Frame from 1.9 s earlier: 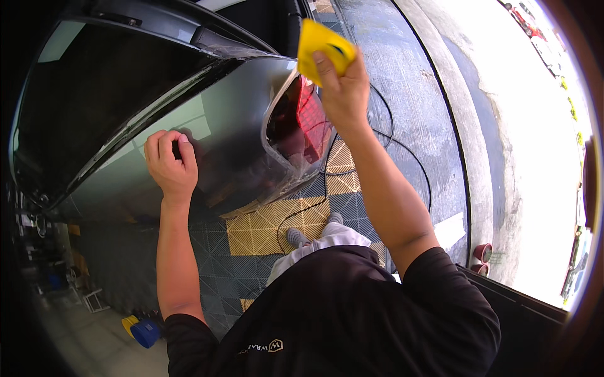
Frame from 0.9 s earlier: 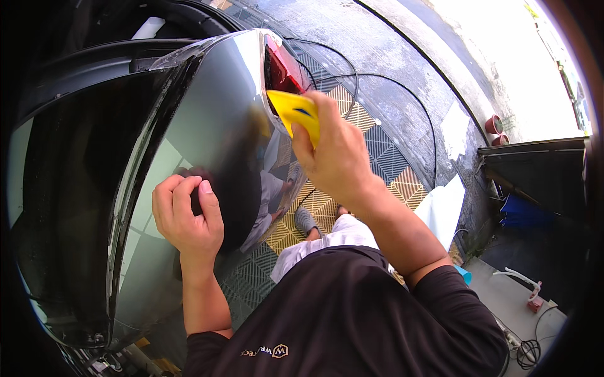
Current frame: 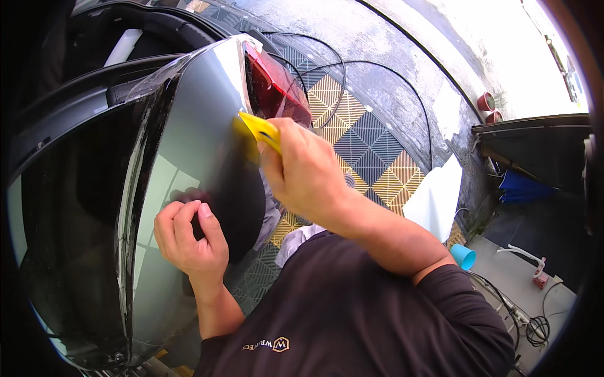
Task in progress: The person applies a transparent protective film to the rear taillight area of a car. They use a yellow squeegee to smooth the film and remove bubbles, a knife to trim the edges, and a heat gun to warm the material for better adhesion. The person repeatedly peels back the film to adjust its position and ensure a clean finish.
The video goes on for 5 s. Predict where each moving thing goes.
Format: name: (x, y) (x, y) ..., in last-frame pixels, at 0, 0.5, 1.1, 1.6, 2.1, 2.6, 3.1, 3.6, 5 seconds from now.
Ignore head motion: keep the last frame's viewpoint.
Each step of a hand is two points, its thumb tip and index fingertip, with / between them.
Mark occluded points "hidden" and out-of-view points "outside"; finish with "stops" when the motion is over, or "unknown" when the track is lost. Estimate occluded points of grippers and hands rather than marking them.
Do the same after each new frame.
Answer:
yellow squeegee: (261, 131) (239, 147) (266, 114) (265, 100) (266, 128) (262, 139) (279, 153) (260, 153) (292, 158)
left hand: (198, 206)/(195, 205) (198, 204)/(194, 204) (199, 204)/(196, 203) (202, 204)/(196, 202) (208, 206)/(202, 205) (203, 205)/(200, 203) (204, 206)/(199, 203) (202, 204)/(198, 202) (269, 126)/(279, 112)
right hand: (266, 135)/(272, 123) (257, 159)/(246, 128) (270, 131)/(270, 117) (270, 121)/(270, 110) (267, 144)/(268, 132) (267, 145)/(266, 127) (283, 161)/(283, 152) (266, 153)/(266, 142) (288, 170)/(291, 155)

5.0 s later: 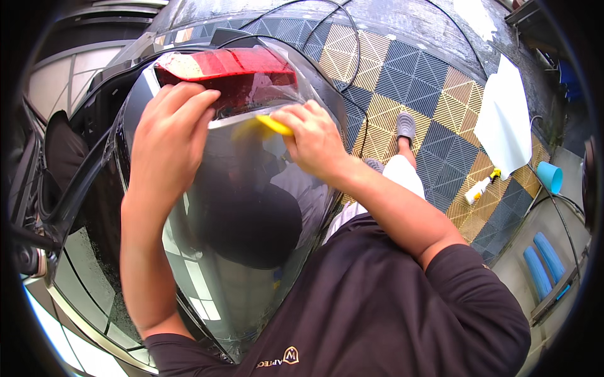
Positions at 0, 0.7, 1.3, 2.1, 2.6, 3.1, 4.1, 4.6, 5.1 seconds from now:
yellow squeegee: (275, 124) (268, 143) (268, 132) (199, 142) (281, 163) (274, 164) (284, 149) (287, 149) (288, 158)
transparent protective film: (260, 137) (303, 116) (296, 105) (276, 113) (280, 122) (294, 123) (303, 117) (290, 119) (296, 123)
left hand: (205, 113)/(208, 95) (268, 97)/(271, 94) (246, 101)/(240, 108) (239, 96)/(230, 101) (279, 105)/(272, 95) (297, 94)/(293, 92) (298, 97)/(295, 97) (288, 95)/(284, 92) (292, 91)/(289, 88)
right hand: (278, 139)/(270, 122) (269, 157)/(259, 141) (273, 139)/(264, 123) (214, 151)/(215, 138) (284, 172)/(271, 151) (284, 173)/(273, 146) (290, 153)/(285, 129) (293, 147)/(287, 130) (298, 160)/(293, 140)

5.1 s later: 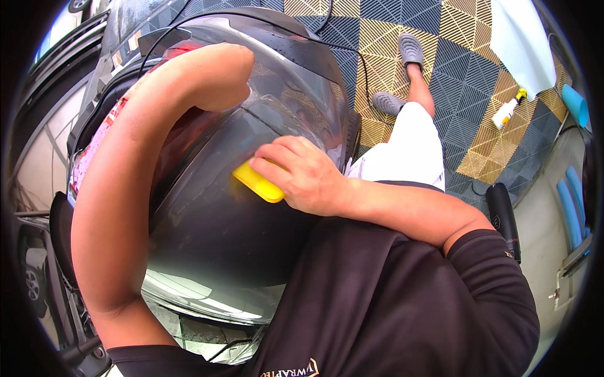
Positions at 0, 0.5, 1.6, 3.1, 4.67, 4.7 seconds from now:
yellow squeegee: (262, 178) (239, 164) (250, 115) (371, 112) (377, 309) (374, 312)
transparent protective film: (260, 121) (261, 102) (222, 156) (222, 156) hidden hidden
left hand: (235, 85)/(232, 80) (233, 80)/(233, 75) (124, 286)/(112, 268) (388, 77)/(380, 93) outside/(406, 376) outside
right hand: (277, 171)/(259, 156) (253, 164)/(229, 152) (268, 119)/(252, 108) outside/(285, 5) (385, 309)/(377, 306) (382, 312)/(374, 310)

